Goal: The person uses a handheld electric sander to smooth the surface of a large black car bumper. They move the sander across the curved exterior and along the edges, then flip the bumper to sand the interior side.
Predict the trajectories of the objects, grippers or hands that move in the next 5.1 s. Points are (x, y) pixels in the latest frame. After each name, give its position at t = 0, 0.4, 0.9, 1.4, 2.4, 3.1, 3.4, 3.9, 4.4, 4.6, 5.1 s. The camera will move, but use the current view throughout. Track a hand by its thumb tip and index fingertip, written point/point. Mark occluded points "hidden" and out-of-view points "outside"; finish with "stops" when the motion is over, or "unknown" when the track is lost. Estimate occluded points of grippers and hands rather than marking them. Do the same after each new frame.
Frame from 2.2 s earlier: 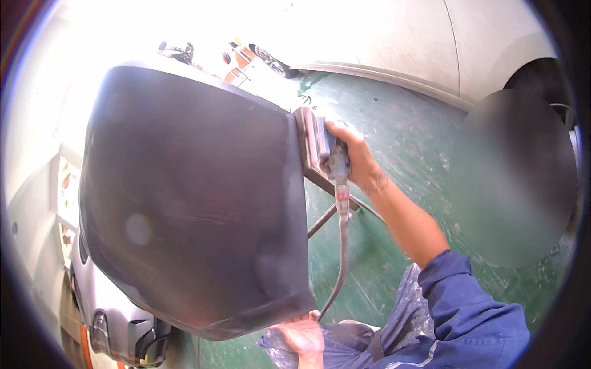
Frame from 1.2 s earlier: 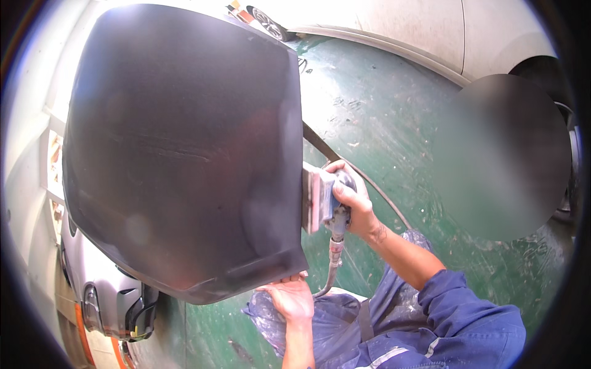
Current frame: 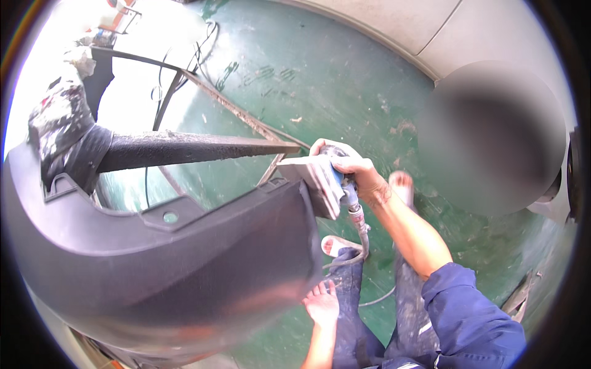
handheld blue and black sander: (327, 181) (322, 172) (323, 159) (304, 156) (318, 158) (349, 202) (339, 198) (335, 195) (331, 199) (328, 192) (327, 185)
large black car bumper: (162, 277) (132, 346) (129, 354) (130, 367) outside (90, 362) (74, 343) hidden hidden (79, 350) (92, 351)
grey air hose: (356, 258) (360, 225) (332, 218) (325, 205) (327, 208) (368, 141) (378, 139) (376, 134) (374, 135) stops
left hand: (296, 294)/(307, 277) (296, 303)/(305, 289) (299, 298)/(304, 289) (298, 305)/(307, 292) (301, 302)/(307, 291) (300, 304)/(307, 293) (297, 302)/(308, 290) (294, 307)/(304, 296) (298, 308)/(305, 295) stops
right hand: (335, 166)/(314, 159) (313, 155)/(305, 159) (314, 154)/(329, 138) (292, 149)/(319, 135) (308, 145)/(328, 141) (355, 197)/(337, 194) (357, 200)/(337, 186) (355, 205)/(337, 182) (351, 224)/(336, 195) (346, 222)/(334, 191) (346, 206)/(336, 176)

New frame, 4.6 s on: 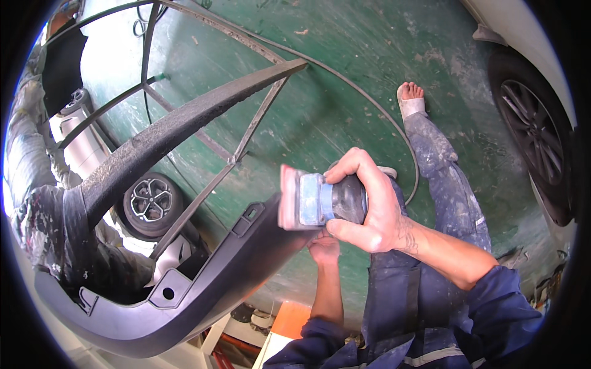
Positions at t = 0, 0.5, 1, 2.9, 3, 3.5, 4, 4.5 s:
handheld blue and black sander: (318, 198) (316, 195) (313, 192) (322, 198) (323, 200) (335, 203) (330, 181) (320, 174)
large black car bumper: (148, 330) (156, 324) (157, 318) (181, 220) (181, 220) (184, 217) stops
grey air hose: (388, 116) (383, 120) (385, 124) (344, 237) (343, 236) (346, 233) (348, 237) (351, 237)
left hand: (306, 233)/(312, 219) (306, 233)/(312, 222) (305, 233)/(312, 221) (313, 226)/(321, 206) stops
right hand: (332, 237)/(325, 196) (333, 225)/(328, 181) (333, 213)/(331, 167) (332, 210)/(343, 174) (332, 213)/(343, 179) (340, 217)/(353, 189) (330, 186)/(347, 151) (321, 180)/(345, 139)

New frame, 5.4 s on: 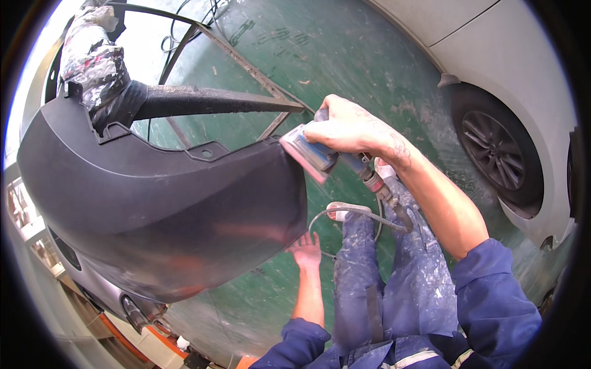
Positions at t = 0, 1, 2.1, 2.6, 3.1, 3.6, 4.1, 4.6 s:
handheld blue and black sander: (314, 150) (313, 153) (298, 147) (284, 139) (281, 130) (282, 130) (287, 128) (288, 126)
large black car bumper: (162, 214) (152, 226) (146, 248) (145, 251) (143, 261) stops
grey air hose: (356, 210) (344, 203) (295, 212) (281, 200) (278, 193) (282, 192) (284, 194) (286, 195)
right hand: (310, 136)/(326, 124) (318, 141)/(334, 129) (315, 161)/(306, 130) (303, 149)/(290, 123) (295, 139)/(291, 110) (295, 139)/(292, 111) (296, 135)/(297, 109) (294, 129)/(300, 107)

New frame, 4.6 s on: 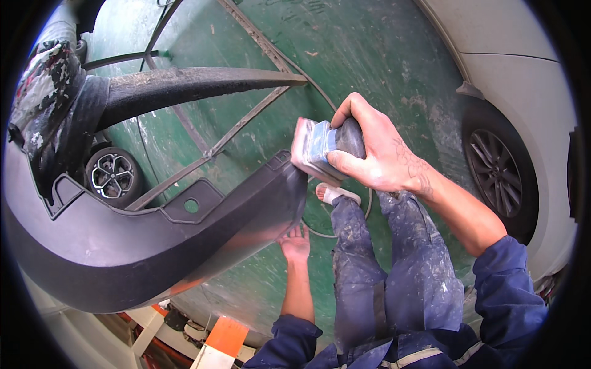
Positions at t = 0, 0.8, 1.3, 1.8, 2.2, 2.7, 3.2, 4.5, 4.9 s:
handheld blue and black sander: (325, 148) (323, 149) (317, 175) (307, 198) (309, 186) (300, 213) (280, 234) (23, 211) (43, 272)
large black car bumper: (137, 260) (136, 260) (133, 256) (128, 254) (139, 243) (138, 214) (140, 192) (79, 209) (79, 209)
grey air hose: (321, 234) (323, 232) (331, 231) (370, 144) (364, 146) (369, 169) (354, 208) (377, 168) (390, 146)
left hand: (270, 236)/(284, 220) (270, 236)/(283, 221) (271, 231)/(283, 218) (271, 230)/(281, 218) (272, 232)/(283, 220) (272, 232)/(285, 213) (301, 219)/(291, 211) (385, 222)/(351, 180) (398, 192)/(362, 156)
right hand: (334, 155)/(341, 123) (333, 159)/(343, 123) (324, 191)/(343, 155) (314, 221)/(334, 186) (312, 209)/(331, 178) (302, 228)/(319, 208) (285, 245)/(301, 237) unknown

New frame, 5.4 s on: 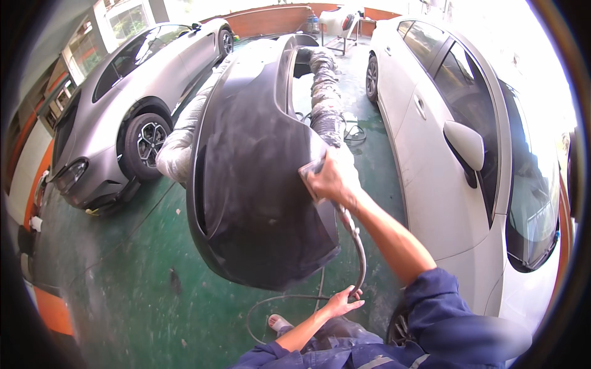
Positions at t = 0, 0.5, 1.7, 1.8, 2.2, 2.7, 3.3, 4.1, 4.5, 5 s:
handheld blue and black sander: (313, 178) (313, 151) (335, 209) (336, 186) (338, 182) (327, 176) (295, 215) (261, 212) (247, 252) (263, 232)
grey air hose: (362, 272) (371, 276) (325, 310) (325, 304) (322, 302) (314, 297) (264, 297) (225, 270) (216, 271) (214, 262)
left hand: (363, 303)/(359, 294) (335, 318)/(325, 322) (279, 335)/(262, 342) (279, 332)/(263, 342) (278, 331)/(265, 341) (275, 327)/(262, 335) (224, 292)/(218, 294) (203, 240)/(203, 234) (198, 241)/(199, 234) (196, 233)/(201, 232)
right hand: (312, 171)/(330, 161) (311, 155)/(329, 136) (331, 213)/(348, 201) (332, 187)/(349, 177) (337, 181)/(354, 175) (324, 177)/(343, 167) (286, 226)/(298, 218) (251, 221)/(262, 221) (236, 257)/(249, 255) (249, 238)/(262, 239)

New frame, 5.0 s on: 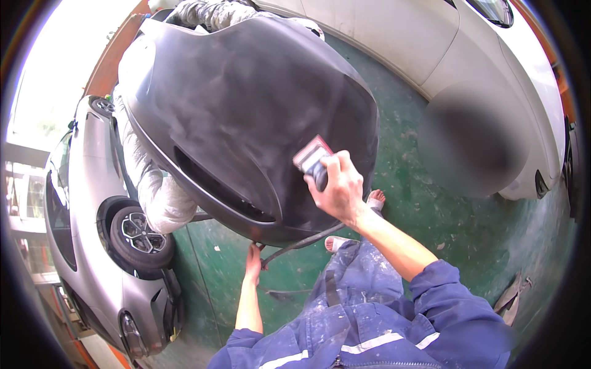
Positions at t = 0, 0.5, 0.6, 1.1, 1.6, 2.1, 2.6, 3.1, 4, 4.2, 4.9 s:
handheld blue and black sander: (315, 161) (256, 168) (261, 181) (325, 155) (338, 173) (366, 130) (346, 83) (374, 103) (370, 107) (357, 83) (374, 131)
grey air hose: (295, 246) (304, 257) (303, 257) (302, 256) (305, 259) (320, 241) (332, 232) (360, 226) (349, 235) (331, 230) (329, 236)
left hand: (255, 245)/(256, 240) (262, 259)/(273, 257) (266, 258)/(274, 256) (269, 266)/(277, 268) (271, 278)/(281, 291) (282, 276)/(295, 292) (297, 259)/(307, 277) (323, 249)/(327, 269) (302, 258)/(310, 279) (294, 256)/(302, 277) (286, 267)/(295, 288)
right hand: (309, 182)/(322, 166) (262, 188)/(265, 159) (268, 200)/(271, 174) (319, 168)/(339, 156) (329, 179)/(350, 168) (362, 130)/(379, 128) (343, 96)/(362, 82) (371, 108)/(380, 95) (371, 100)/(379, 100) (352, 92)/(368, 84) (375, 122)/(384, 128)

